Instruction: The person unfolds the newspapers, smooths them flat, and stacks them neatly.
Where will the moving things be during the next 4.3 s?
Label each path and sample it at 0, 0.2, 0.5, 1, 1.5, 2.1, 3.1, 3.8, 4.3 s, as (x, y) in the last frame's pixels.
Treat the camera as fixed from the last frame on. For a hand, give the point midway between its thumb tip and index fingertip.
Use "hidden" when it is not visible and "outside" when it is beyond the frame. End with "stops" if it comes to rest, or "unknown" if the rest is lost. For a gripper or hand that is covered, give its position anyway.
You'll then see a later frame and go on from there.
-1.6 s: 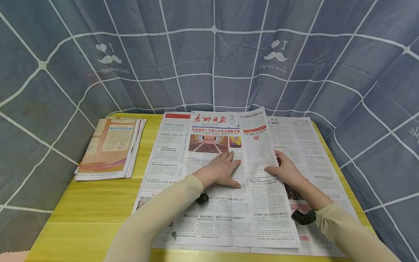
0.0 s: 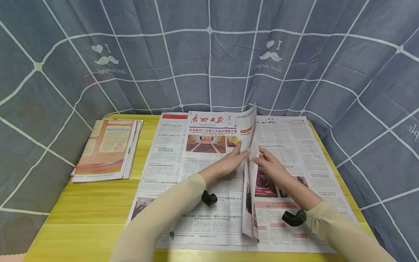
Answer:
newspaper with red masthead and photos: (232, 175) (235, 175) (239, 175) (242, 175) (243, 175) (238, 173) (231, 173) (226, 172) (225, 172)
left hand: (243, 145) (242, 146) (238, 147) (236, 146) (237, 144) (226, 136) (194, 123) (164, 123) (140, 128)
right hand: (254, 151) (255, 151) (259, 150) (259, 146) (262, 146) (265, 145) (279, 139) (293, 132) (313, 132)

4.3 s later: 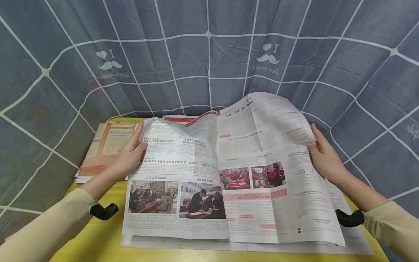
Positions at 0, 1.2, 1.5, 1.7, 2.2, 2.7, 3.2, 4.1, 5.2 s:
left hand: (142, 129) (138, 155) (139, 155) (138, 155) (138, 155) (140, 154) (141, 155) stops
right hand: (310, 132) (324, 149) (326, 161) (325, 166) (324, 168) (322, 169) (323, 169) (319, 169) (318, 170)

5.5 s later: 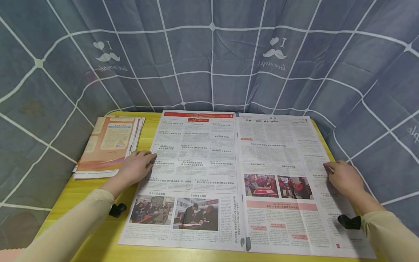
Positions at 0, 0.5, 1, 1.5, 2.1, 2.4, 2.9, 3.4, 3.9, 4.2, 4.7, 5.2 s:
folded newspaper with orange page: (111, 146) (111, 146) (111, 146) (111, 146) (112, 147) (112, 147) (112, 146) (112, 146) (113, 145) (114, 141) (134, 129) (172, 130)
left hand: (152, 159) (146, 149) (121, 145) (96, 156) (86, 163) (88, 166) (90, 169) (81, 165) (82, 162) (80, 157) (100, 145) (139, 141)
right hand: (328, 169) (314, 158) (263, 148) (210, 150) (173, 155) (165, 154) (150, 162) (154, 162) (157, 163) (158, 162) (166, 148) (183, 135)

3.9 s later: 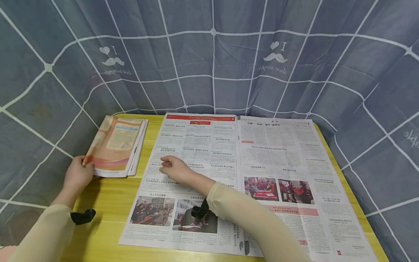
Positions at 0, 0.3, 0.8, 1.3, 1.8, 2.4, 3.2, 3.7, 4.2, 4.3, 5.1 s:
folded newspaper with orange page: (116, 146) (116, 142) (136, 131) (172, 131) (199, 139) (220, 151) (230, 157) stops
left hand: (86, 162) (85, 157) (103, 145) (140, 142) (171, 147) (195, 152) (206, 159) (206, 160) (206, 161) (206, 162) (210, 165)
right hand: (157, 164) (158, 163) (166, 149) (184, 137) (209, 141) (235, 150) (245, 156) stops

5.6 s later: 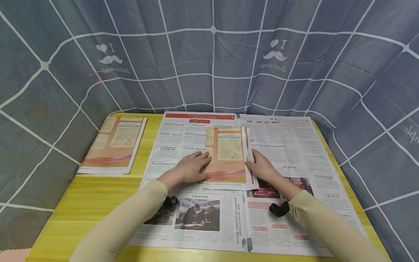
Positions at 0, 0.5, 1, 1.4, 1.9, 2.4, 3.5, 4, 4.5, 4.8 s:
folded newspaper with orange page: (228, 157) (229, 158) (229, 158) (228, 158) (227, 157) (226, 154) (208, 155) (205, 156) stops
right hand: (245, 155) (256, 153) (250, 157) (246, 163) (235, 168) (225, 166) (179, 166) (217, 158) (255, 148) (259, 148)

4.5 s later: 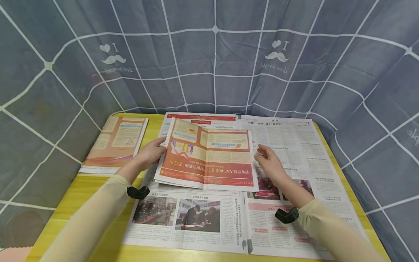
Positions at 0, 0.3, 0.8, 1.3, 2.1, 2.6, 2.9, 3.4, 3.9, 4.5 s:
folded newspaper with orange page: (206, 157) (206, 158) (208, 158) (212, 158) (223, 162) stops
left hand: (165, 141) (164, 144) (164, 147) (168, 148) (179, 152) (179, 152) (176, 153) (182, 155) (186, 164) (186, 162)
right hand: (256, 149) (260, 149) (259, 149) (255, 152) (266, 156) (265, 156) (265, 155) (265, 156) (248, 170) (250, 170)

